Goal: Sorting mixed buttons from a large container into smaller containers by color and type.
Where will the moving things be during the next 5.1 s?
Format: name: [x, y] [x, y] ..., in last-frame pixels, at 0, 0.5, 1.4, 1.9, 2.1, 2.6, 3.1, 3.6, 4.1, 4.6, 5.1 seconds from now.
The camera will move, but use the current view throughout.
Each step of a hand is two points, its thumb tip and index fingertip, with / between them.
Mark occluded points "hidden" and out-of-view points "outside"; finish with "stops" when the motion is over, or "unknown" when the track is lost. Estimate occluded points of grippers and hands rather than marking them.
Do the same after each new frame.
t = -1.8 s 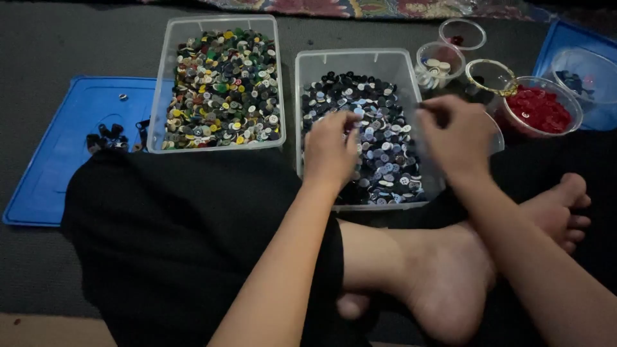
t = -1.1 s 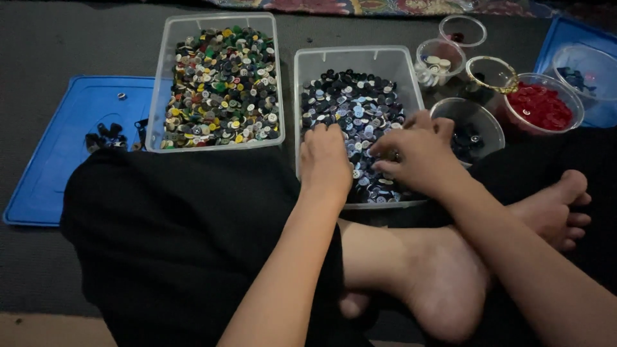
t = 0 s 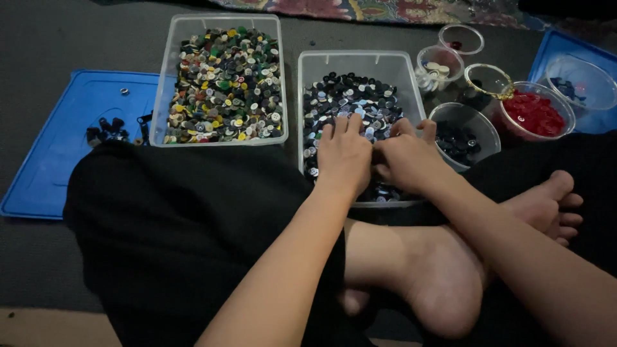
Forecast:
left hand: [364, 153]/[359, 152] [379, 119]/[373, 120] [446, 112]/[446, 100] [380, 126]/[382, 119] [344, 141]/[335, 129] [340, 155]/[342, 134] [336, 154]/[340, 141] [333, 157]/[336, 135] [342, 154]/[335, 140] [335, 142]/[340, 128] [343, 130]/[344, 131]
right hand: [383, 168]/[381, 161] [395, 121]/[392, 121] [488, 88]/[485, 89] [440, 106]/[444, 86] [394, 142]/[387, 127] [368, 162]/[366, 144] [373, 146]/[371, 141] [365, 147]/[362, 142] [377, 131]/[372, 124] [451, 111]/[459, 90] [382, 138]/[375, 130]

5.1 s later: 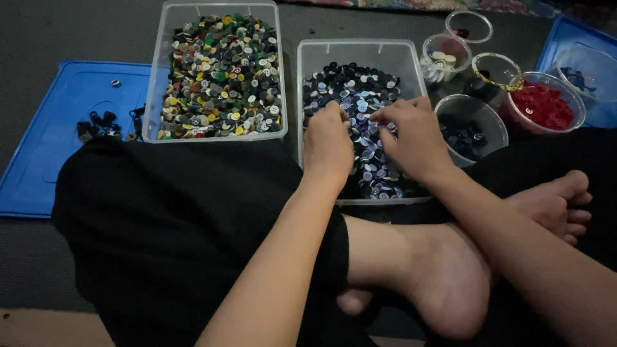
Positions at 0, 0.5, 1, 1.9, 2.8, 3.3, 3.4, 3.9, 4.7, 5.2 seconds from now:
left hand: [342, 123]/[343, 124] [341, 139]/[343, 134] [338, 142]/[338, 139] [342, 130]/[340, 133] [352, 123]/[355, 127] [353, 125]/[353, 126] [355, 131]/[351, 124] [365, 132]/[366, 119] [361, 176]/[361, 169] [358, 162]/[354, 162]
right hand: [382, 131]/[375, 122] [363, 143]/[362, 137] [372, 139]/[376, 135] [373, 136]/[368, 133] [375, 119]/[373, 117] [407, 103]/[405, 95] [444, 98]/[443, 90] [406, 106]/[410, 93] [435, 120]/[442, 97] [400, 131]/[395, 108]

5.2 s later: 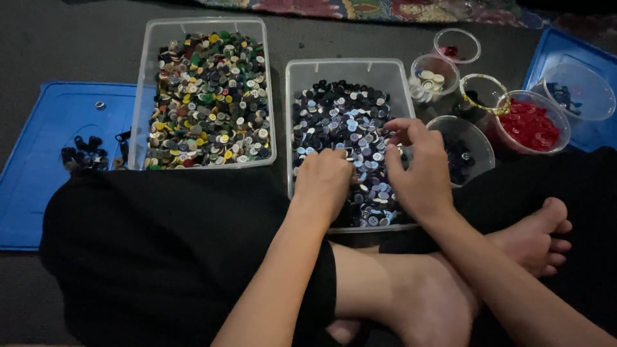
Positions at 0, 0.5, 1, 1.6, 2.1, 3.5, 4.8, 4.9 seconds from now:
left hand: [349, 179]/[345, 178] [354, 152]/[354, 158] [356, 153]/[356, 143] [355, 154]/[361, 145] [342, 178]/[346, 174] [352, 148]/[355, 143] [434, 149]/[445, 140] [414, 144]/[425, 135]
right hand: [390, 151]/[385, 128] [367, 153]/[365, 140] [377, 140]/[370, 136] [368, 152]/[368, 141] [489, 121]/[479, 133] [379, 146]/[375, 146] [488, 122]/[494, 126] [489, 124]/[502, 119]

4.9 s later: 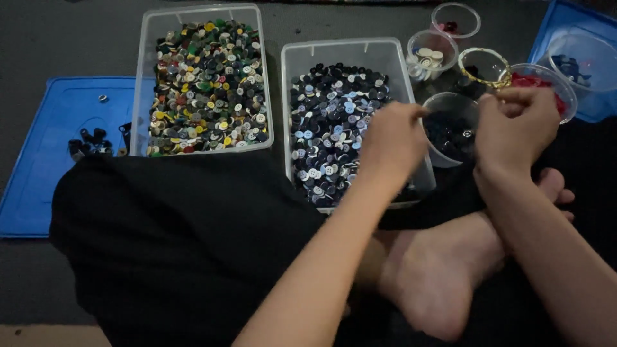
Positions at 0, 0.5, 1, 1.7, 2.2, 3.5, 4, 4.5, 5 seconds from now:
left hand: [414, 124]/[426, 114] [344, 171]/[349, 162] [343, 172]/[347, 170] [360, 138]/[360, 141] [367, 145]/[367, 146] [361, 129]/[363, 123] [365, 135]/[363, 129] [368, 139]/[366, 135] [368, 144]/[368, 139]
right hand: [492, 100]/[506, 95] [377, 173]/[369, 164] [370, 181]/[368, 172] [377, 131]/[374, 136] [377, 138]/[377, 134] [367, 131]/[363, 122] [377, 130]/[374, 126] [422, 110]/[433, 107] [467, 102]/[482, 103]

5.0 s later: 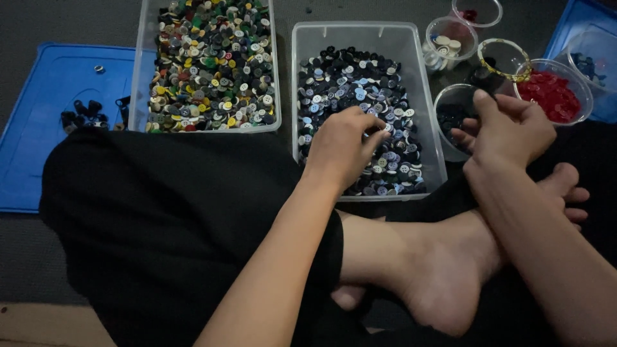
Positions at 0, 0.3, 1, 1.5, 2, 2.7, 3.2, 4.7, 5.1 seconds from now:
pale gray button: hidden hidden [386, 108] [391, 101] [475, 74] [473, 103] [472, 122] hidden hidden
left hand: [381, 135]/[380, 130] [382, 136]/[380, 132] [387, 113]/[385, 115] [388, 97]/[388, 107] [373, 105]/[377, 115] [383, 109]/[378, 122] [383, 106]/[380, 124] [364, 134]/[371, 108] [365, 138]/[367, 103]
right hand: [485, 97]/[500, 98] [502, 89]/[486, 99] [395, 105]/[386, 103] [388, 107]/[386, 101] [471, 76]/[470, 88] [423, 95]/[437, 80] [384, 125]/[382, 106] [452, 87]/[464, 79] [391, 118]/[391, 97]

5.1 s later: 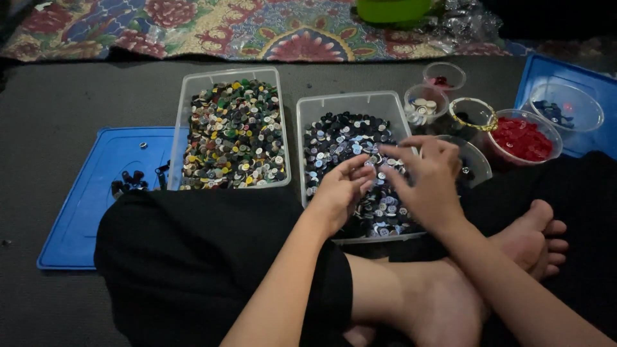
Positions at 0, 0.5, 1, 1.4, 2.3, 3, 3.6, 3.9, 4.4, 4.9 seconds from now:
white-backed button: hidden hidden hidden hidden [365, 159] [383, 155] hidden hidden hidden hidden
left hand: [364, 185]/[364, 156] [368, 199]/[367, 149] [355, 184]/[351, 167] [354, 192]/[350, 189] [363, 157]/[366, 162] [358, 164]/[364, 159] [345, 165]/[355, 154] [347, 157]/[350, 155] [361, 154]/[374, 165] [335, 155]/[340, 143]
right hand: [383, 168]/[381, 151] [369, 189]/[363, 182] [442, 146]/[446, 131] [371, 210]/[366, 194] [365, 172]/[361, 162] [385, 157]/[382, 158] [371, 171]/[372, 161] [370, 177]/[368, 170] [369, 175]/[365, 168] [440, 144]/[439, 138]

